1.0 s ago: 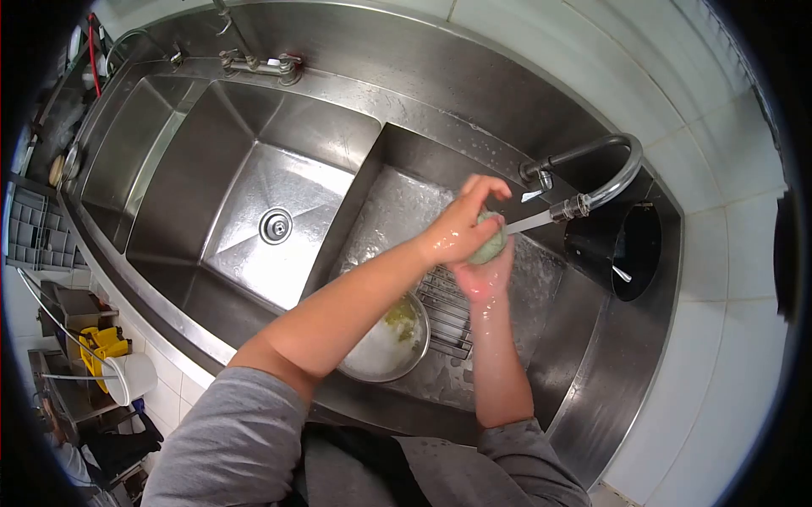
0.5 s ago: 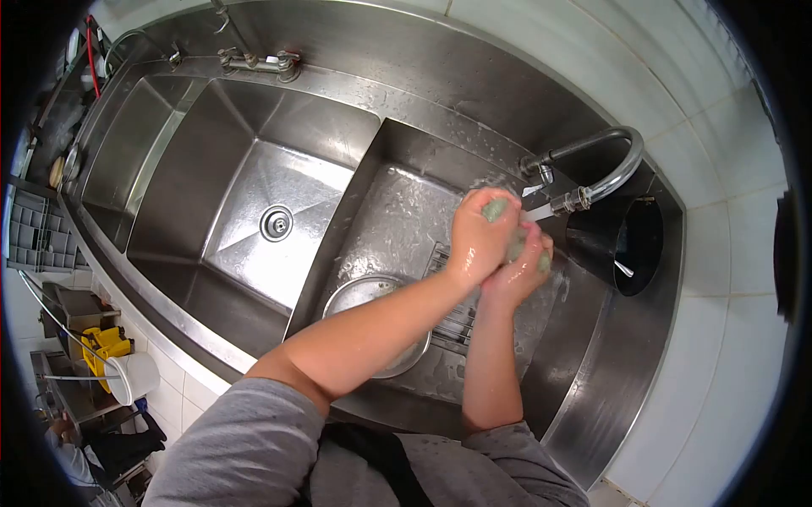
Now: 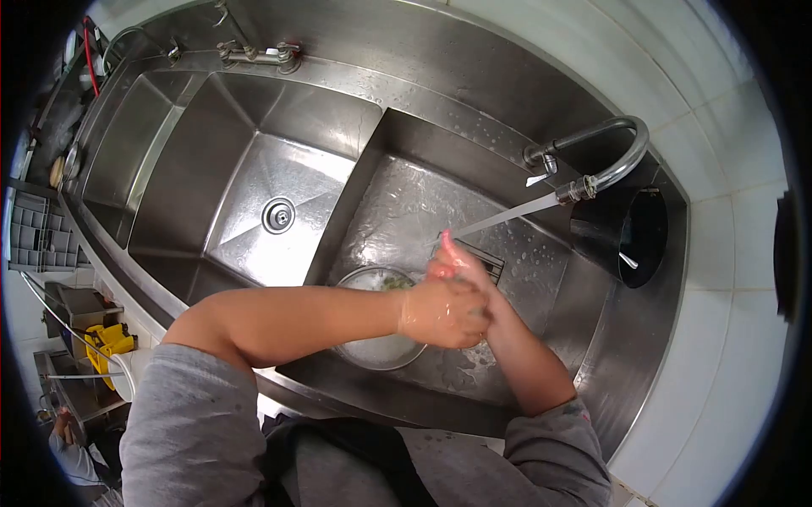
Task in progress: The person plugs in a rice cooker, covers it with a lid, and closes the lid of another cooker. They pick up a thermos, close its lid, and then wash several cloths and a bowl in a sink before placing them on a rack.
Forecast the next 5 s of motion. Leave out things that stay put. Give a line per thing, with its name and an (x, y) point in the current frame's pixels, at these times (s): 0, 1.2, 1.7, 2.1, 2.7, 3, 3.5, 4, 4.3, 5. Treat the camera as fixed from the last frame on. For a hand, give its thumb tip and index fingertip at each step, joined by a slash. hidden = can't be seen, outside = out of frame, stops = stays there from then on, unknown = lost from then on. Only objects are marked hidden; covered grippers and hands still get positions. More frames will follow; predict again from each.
light green cloth: hidden (213, 352) (200, 384) stops
stainless steel bowl: (378, 319) (374, 345) (455, 265) (458, 230) (436, 248) (436, 248) (436, 248) (439, 243) (440, 229) (455, 231)
left hand: (463, 332)/(474, 328) (189, 329)/(195, 326) (175, 353)/(174, 312) stops
right hand: (449, 230)/(448, 265) (395, 367)/(405, 372) (504, 237)/(494, 243) (507, 202)/(499, 203) (442, 239)/(443, 231) (474, 204)/(464, 194) (488, 191)/(476, 176) (410, 272)/(412, 260) (459, 218)/(457, 212) (436, 265)/(447, 245)

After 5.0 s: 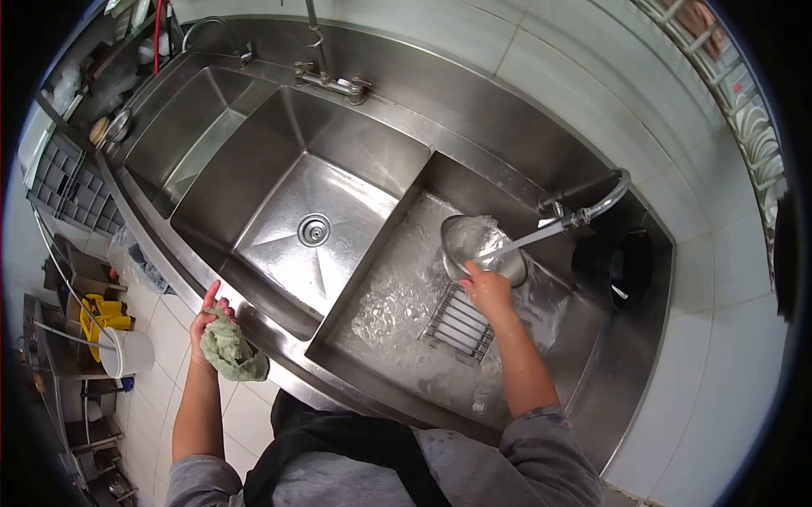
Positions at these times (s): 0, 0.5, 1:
stainless steel bowl: (482, 251) (489, 232) (496, 224)
right hand: (463, 279)/(473, 265) (556, 210)/(536, 212) (544, 204)/(535, 209)

